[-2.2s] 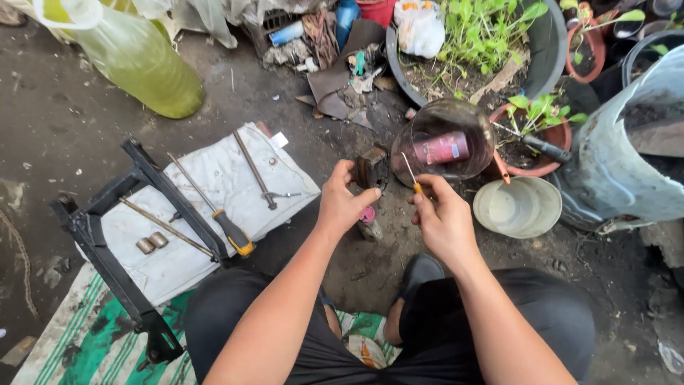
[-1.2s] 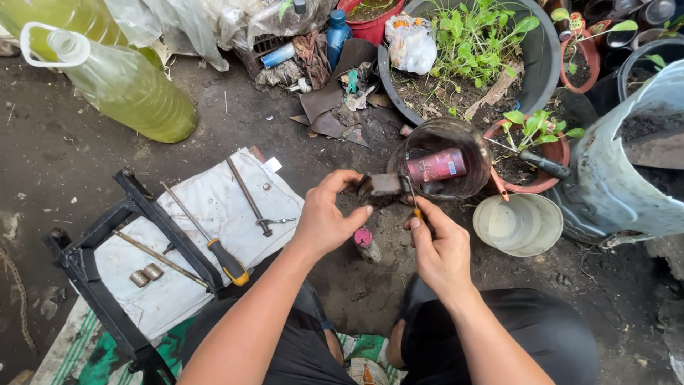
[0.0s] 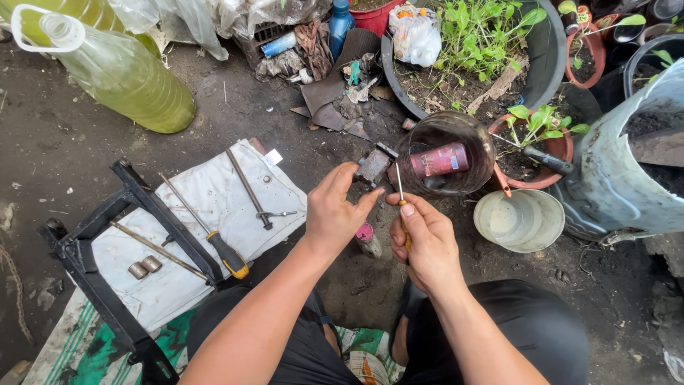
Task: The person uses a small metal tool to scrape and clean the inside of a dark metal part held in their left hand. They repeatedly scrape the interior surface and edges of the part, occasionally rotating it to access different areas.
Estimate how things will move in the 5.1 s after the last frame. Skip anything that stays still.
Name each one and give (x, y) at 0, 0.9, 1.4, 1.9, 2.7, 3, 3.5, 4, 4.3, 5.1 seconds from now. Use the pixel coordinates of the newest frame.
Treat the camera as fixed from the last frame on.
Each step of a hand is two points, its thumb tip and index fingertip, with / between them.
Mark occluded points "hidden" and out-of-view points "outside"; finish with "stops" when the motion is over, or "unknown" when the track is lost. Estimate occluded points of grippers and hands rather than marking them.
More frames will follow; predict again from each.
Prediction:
small yellow-handled hook tool: (402, 198) (379, 205) (391, 191) (378, 216) (384, 205) (393, 197) (385, 206) (385, 206) (389, 200) (396, 191)
left hand: (380, 190)/(360, 168) (372, 183)/(353, 163) (370, 185)/(354, 164) (350, 175)/(353, 163) (365, 178)/(358, 160) (367, 183)/(362, 164) (369, 183)/(362, 165) (365, 179)/(363, 165) stops
right hand: (407, 205)/(389, 197) (385, 215)/(368, 209) (394, 203)/(377, 193) (381, 235)/(369, 216) (390, 218)/(375, 206) (395, 209)/(385, 198) (393, 220)/(378, 207) (390, 221)/(377, 209) (395, 217)/(382, 203) (399, 205)/(386, 195)

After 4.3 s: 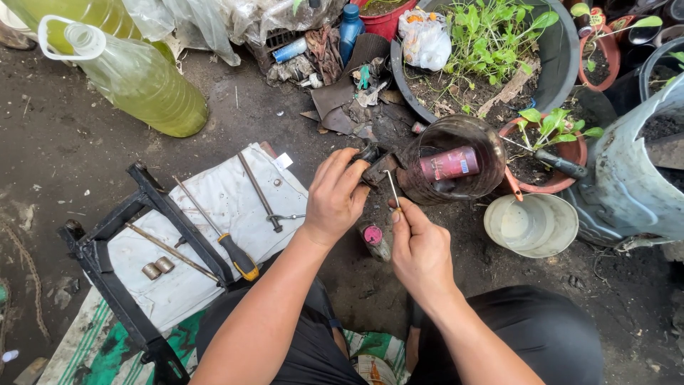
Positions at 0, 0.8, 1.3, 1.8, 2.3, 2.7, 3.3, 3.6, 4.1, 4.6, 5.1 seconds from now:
small yellow-handled hook tool: (395, 199) (403, 190) (394, 200) (401, 198) (404, 193) (421, 187) (416, 189) (415, 187) (419, 186) (419, 192) (413, 191)
left hand: (367, 175)/(367, 162) (372, 177)/(367, 165) (375, 178)/(370, 169) (376, 180)/(377, 174) (374, 181)/(376, 171) (369, 190)/(373, 164) (374, 190)/(376, 167) (373, 190)/(378, 169) (371, 190)/(375, 170) (365, 192)/(369, 171) (371, 191)/(375, 171)
right hand: (402, 215)/(388, 202) (406, 204)/(392, 194) (395, 212)/(381, 208) (404, 207)/(387, 207) (410, 198)/(391, 201) (423, 196)/(418, 186) (417, 201)/(413, 189) (417, 200)/(413, 186) (419, 198)/(415, 185) (420, 204)/(415, 192) (417, 204)/(415, 193)

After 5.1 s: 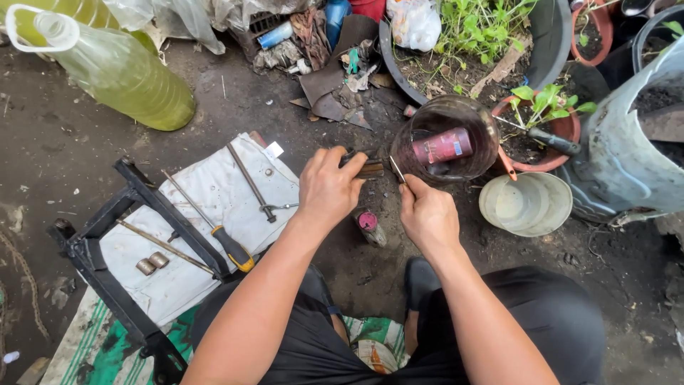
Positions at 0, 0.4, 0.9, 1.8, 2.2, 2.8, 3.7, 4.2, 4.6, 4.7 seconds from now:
dark U-shaped metal part: (367, 167) (367, 166) (369, 166) (363, 217) (360, 218) stops
small yellow-handled hook tool: (402, 178) (402, 177) (402, 174) (392, 229) (386, 233) (387, 235) (385, 232) (373, 243) (381, 241) (378, 237)
left hand: (360, 179)/(363, 158) (362, 177)/(364, 158) (365, 183)/(367, 159) (357, 230)/(356, 211) stops
right hand: (406, 190)/(404, 179) (406, 189)/(403, 178) (406, 187)/(405, 173) (397, 239)/(390, 233) (390, 241)/(384, 238) (391, 242)/(383, 243) (391, 239)/(383, 241) (380, 253)/(375, 251) (388, 251)/(381, 242) (384, 249)/(380, 240)

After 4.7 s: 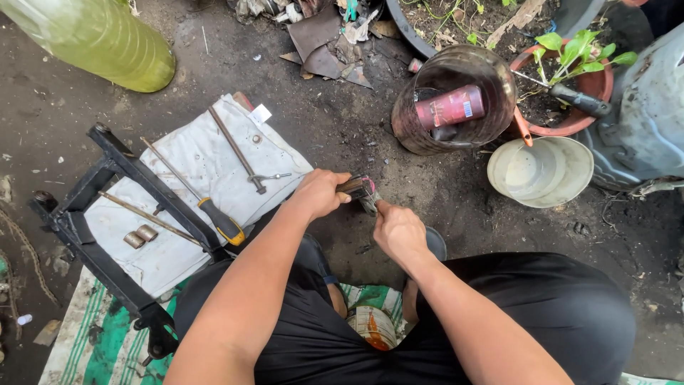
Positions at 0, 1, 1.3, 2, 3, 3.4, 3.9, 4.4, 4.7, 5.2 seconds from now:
dark U-shaped metal part: (353, 186) (346, 157) (347, 137) (347, 120) (329, 100) (342, 112) (330, 96) stops
small yellow-handled hook tool: (374, 203) (392, 160) (391, 157) (393, 137) (410, 136) (400, 145) (387, 151) (380, 147) (381, 141) (381, 139)
left hand: (347, 200)/(346, 177) (348, 172)/(343, 148) (348, 154)/(344, 124) (346, 131)/(346, 108) (322, 118)/(316, 84) (336, 135)/(328, 92) (318, 105)/(312, 92) (334, 116)/(319, 96) (339, 122)/(325, 112) (333, 114)/(329, 112)
right hand: (380, 217)/(376, 207) (399, 176)/(397, 162) (398, 170)/(396, 154) (399, 153)/(396, 136) (415, 157)/(410, 140) (407, 163)/(402, 143) (396, 170)/(387, 150) (391, 170)/(383, 140) stops

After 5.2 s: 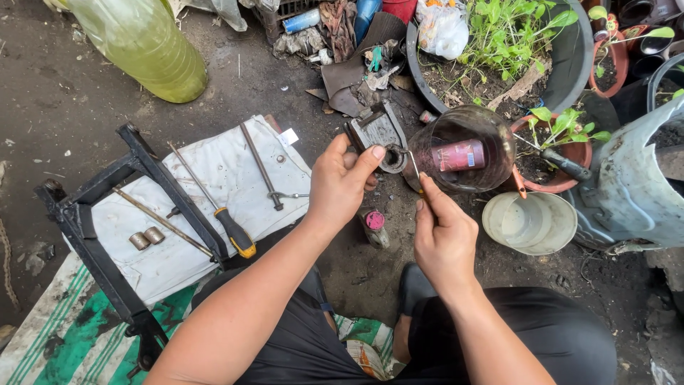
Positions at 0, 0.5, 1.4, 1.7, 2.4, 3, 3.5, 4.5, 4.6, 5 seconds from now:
small yellow-handled hook tool: (418, 176) (422, 179) (413, 186) (406, 187) (414, 183) (404, 184) (401, 185) (396, 181) (394, 184) (399, 193)
left hand: (380, 150)/(372, 147) (381, 152)/(378, 143) (382, 155)/(382, 139) (384, 155)/(383, 139) (372, 150)/(372, 137) (379, 153)/(378, 132) (388, 161)/(385, 132) (375, 149)/(377, 124) (375, 151)/(377, 124) (370, 149)/(369, 120)
right hand: (425, 204)/(422, 177) (429, 202)/(426, 177) (418, 212)/(415, 185) (418, 216)/(411, 192) (422, 209)/(418, 185) (416, 212)/(408, 186) (416, 213)/(405, 186) (410, 210)/(401, 182) (409, 212)/(400, 185) (417, 214)/(403, 194)

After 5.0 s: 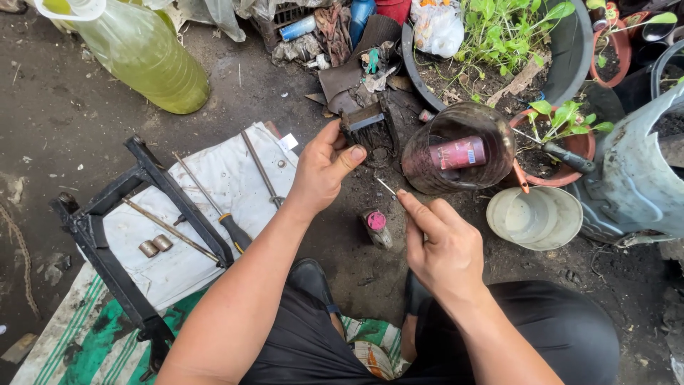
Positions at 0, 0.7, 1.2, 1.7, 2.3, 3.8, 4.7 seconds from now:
dark U-shaped metal part: (370, 130) (377, 135) (375, 137) (380, 144) (373, 142) (372, 146) (368, 140)
small yellow-handled hook tool: (393, 192) (392, 186) (414, 186) (391, 190) (398, 187) (404, 179) (405, 178)
left hand: (364, 151)/(362, 122) (367, 152)/(369, 128) (367, 156)/(365, 129) (373, 161)/(368, 138) (372, 163)/(366, 141) (364, 151)/(364, 145) (359, 147)/(358, 141)
right hand: (413, 213)/(397, 193) (403, 212)/(395, 186) (427, 211)/(419, 187) (406, 211)/(395, 188) (426, 202)/(405, 187) (424, 190)/(411, 179) (416, 200)/(408, 179)

